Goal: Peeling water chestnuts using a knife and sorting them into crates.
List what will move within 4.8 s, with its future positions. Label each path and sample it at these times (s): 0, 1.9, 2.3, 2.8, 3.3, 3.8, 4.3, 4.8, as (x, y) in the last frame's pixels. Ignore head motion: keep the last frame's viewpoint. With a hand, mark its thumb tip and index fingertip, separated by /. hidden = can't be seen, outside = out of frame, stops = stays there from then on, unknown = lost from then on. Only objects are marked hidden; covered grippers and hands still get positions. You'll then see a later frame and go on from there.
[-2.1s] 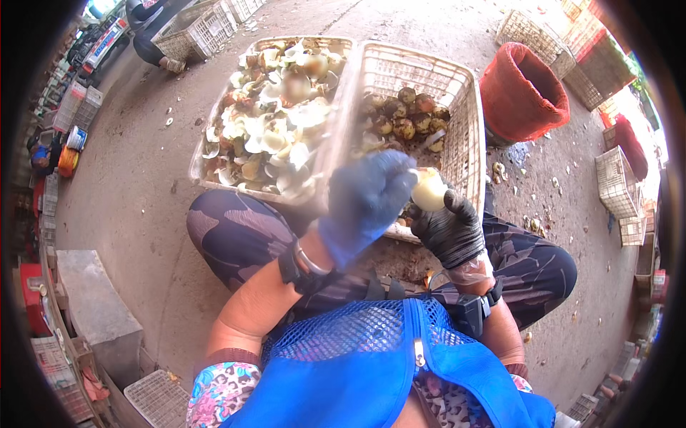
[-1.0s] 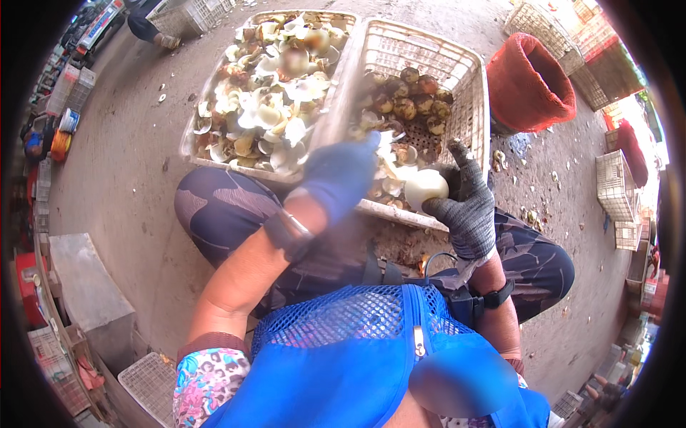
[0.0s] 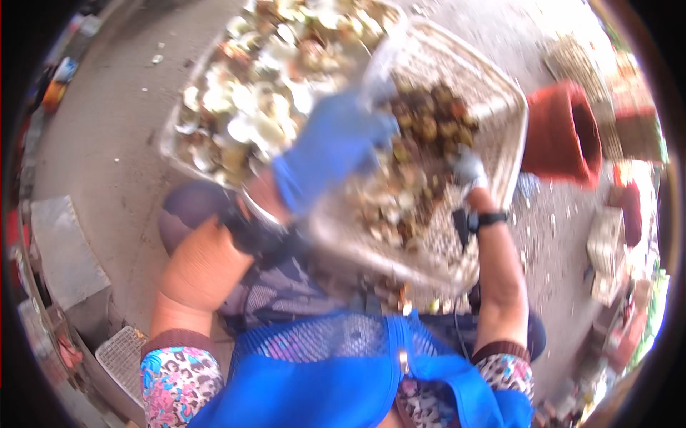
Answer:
curved knife: (375, 83) (454, 275) (459, 270) (446, 249) (463, 272) (456, 283) (454, 237) (446, 255)
left hand: (399, 122)/(408, 101) (416, 263)/(445, 234) (418, 256)/(453, 223) (420, 235)/(444, 206) (426, 261)/(451, 226) (424, 264)/(450, 235) (428, 263)/(442, 245) (414, 282)/(439, 260)
right hand: (455, 161)/(458, 154) (457, 309)/(506, 208) (429, 284)/(491, 204) (445, 298)/(487, 226) (456, 296)/(498, 225) (447, 305)/(489, 232) (456, 314)/(501, 240) (453, 304)/(489, 248)

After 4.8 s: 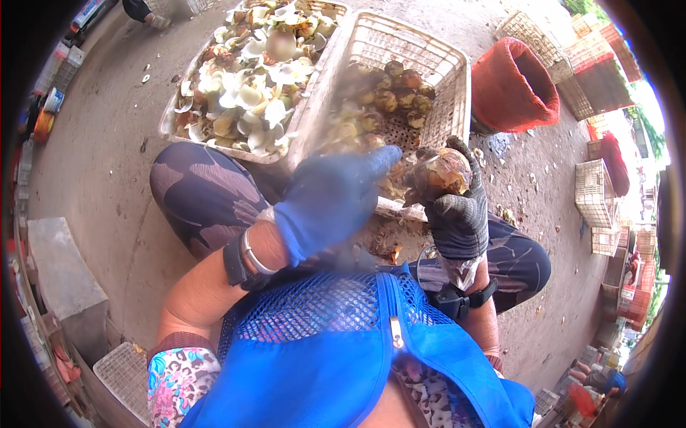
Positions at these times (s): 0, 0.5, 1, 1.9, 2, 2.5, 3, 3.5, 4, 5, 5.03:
curved knife: (409, 165) (405, 181) (407, 188) (372, 105) (366, 98) (383, 114) (401, 130) (417, 146) (388, 134) (297, 41) (307, 44)
round onion-like bulb: (443, 174) (423, 180) (424, 200) (436, 166) (450, 167) (455, 166) (426, 177) (422, 166) (400, 164) (550, 81) (543, 81)
left hand: (381, 183)/(395, 149) (366, 179)/(393, 154) (368, 201)/(392, 170) (386, 163)/(386, 148) (373, 142)/(369, 129) (372, 181)/(390, 151) (367, 150)/(380, 129) (406, 187)/(406, 175) (393, 176)/(395, 143) (302, 55)/(316, 46) (312, 64)/(328, 54)
right hand: (427, 200)/(444, 145) (434, 182)/(431, 144) (412, 215)/(423, 159) (450, 167)/(438, 146) (469, 164)/(446, 151) (478, 155)/(445, 153) (455, 172)/(422, 170) (429, 159)/(414, 150) (397, 179)/(401, 141) (529, 104)/(511, 105) (521, 106)/(504, 107)

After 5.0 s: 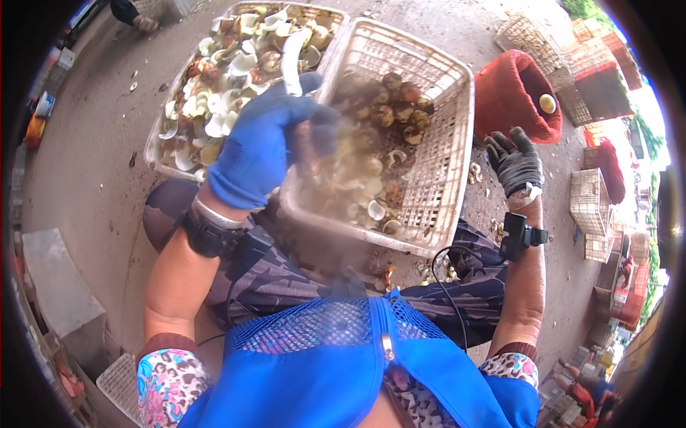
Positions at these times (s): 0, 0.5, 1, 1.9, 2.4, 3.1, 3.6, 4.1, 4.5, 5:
curved knife: (293, 77) (307, 61) (337, 76) (369, 118) (395, 155) (400, 247) (399, 205) (417, 224) (430, 235) (419, 215)
round onion-like bulb: hidden hidden (386, 116) (437, 189) (442, 194) (437, 224) (412, 222) (420, 228) (434, 219) (447, 224)
left hand: (299, 104)/(317, 87) (314, 76)/(318, 71) (333, 111)/(326, 87) (363, 164)/(381, 118) (403, 209)/(430, 152) (343, 243)/(393, 208) (365, 212)/(384, 188) (381, 226)/(403, 179) (380, 220)/(400, 180) (346, 197)/(356, 155)
right hand: (522, 130)/(504, 128) (360, 149)/(371, 130) (405, 112)/(379, 107) (440, 204)/(449, 147) (436, 240)/(468, 154) (427, 255)/(446, 173) (428, 237)/(413, 175) (405, 267)/(461, 163) (396, 238)/(425, 180) (428, 240)/(457, 189)

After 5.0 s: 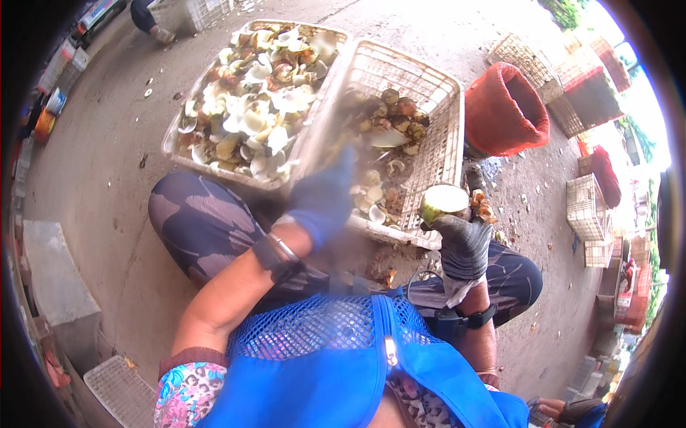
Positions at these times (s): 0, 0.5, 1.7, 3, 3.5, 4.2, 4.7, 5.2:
curved knife: (418, 192) (409, 181) (334, 109) hidden hidden (352, 118) (386, 131) hidden
round onion-like bulb: (445, 204) (450, 169) (385, 143) (381, 177) (391, 207) (386, 171) (396, 188) (466, 139)
left hand: (352, 185)/(362, 147) (388, 208)/(400, 181) (353, 136)/(350, 115) (365, 161)/(373, 138) (354, 119)/(360, 112) (364, 153)/(369, 140) (379, 169)/(381, 149) (353, 151)/(352, 147)
right hand: (428, 219)/(452, 174) (438, 192)/(442, 172) (402, 164)/(391, 142) (415, 186)/(384, 164) (401, 209)/(397, 171) (385, 194)/(395, 149) (387, 200)/(411, 154) (478, 146)/(486, 114)

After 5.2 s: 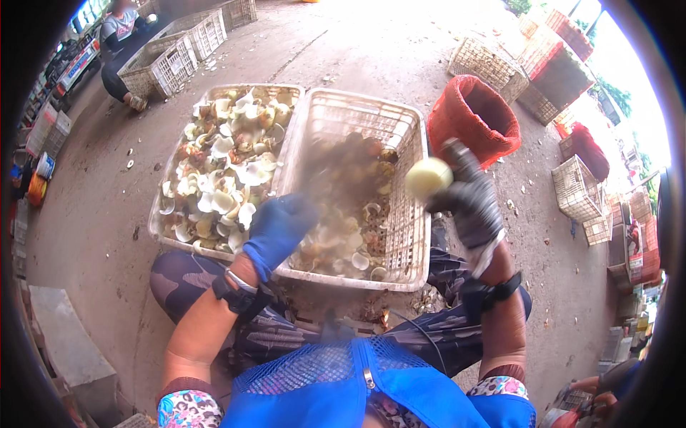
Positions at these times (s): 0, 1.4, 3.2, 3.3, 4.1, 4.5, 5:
curved knife: hidden (297, 161) (404, 227) (403, 227) (371, 213) (363, 214) (379, 244)
round onion-like bulb: hidden hidden (400, 234) (400, 237) (408, 212) (400, 241) (407, 231)
left hand: (320, 212)/(320, 208) (303, 181)/(301, 169) (362, 234)/(368, 195) (359, 235)/(365, 197) (373, 244)/(377, 208) (353, 246)/(370, 214) (339, 250)/(361, 221)
right hand: (440, 185)/(447, 145) (353, 173)/(354, 169) (392, 252)/(413, 188) (392, 255)/(414, 192) (405, 250)/(414, 210) (423, 235)/(386, 212) (443, 217)/(388, 209)

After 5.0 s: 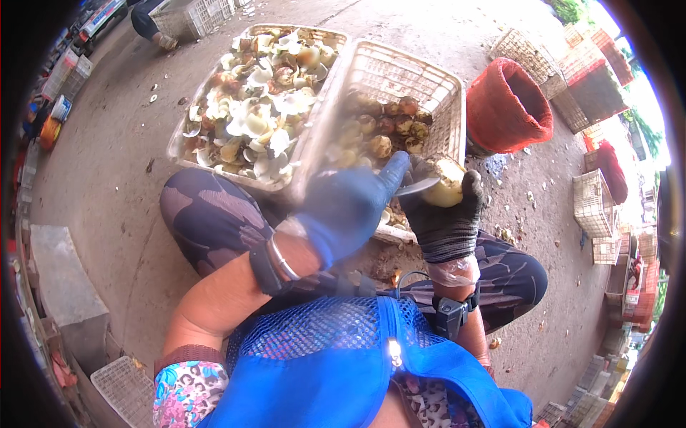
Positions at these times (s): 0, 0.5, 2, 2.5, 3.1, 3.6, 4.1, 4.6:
curved knife: (413, 188) (397, 195) hidden (374, 129) (426, 186) (416, 176) (405, 165) (394, 154)
round onion-like bulb: (442, 181) (427, 201) (455, 185) (427, 158) (430, 177) (431, 199) (435, 193) (435, 183)
left hand: (371, 189)/(398, 161) (377, 188)/(398, 168) (382, 145)/(384, 133) (413, 158)/(413, 151) (383, 175)/(404, 144) (353, 156)/(358, 130) (369, 164)/(374, 148) (410, 182)/(408, 159)
right hand: (479, 173)/(426, 156) (420, 208)/(405, 180) (471, 187)/(455, 167) (445, 177)/(457, 140) (438, 190)/(421, 170) (437, 219)/(432, 202) (448, 199)/(429, 177) (412, 200)/(455, 148)

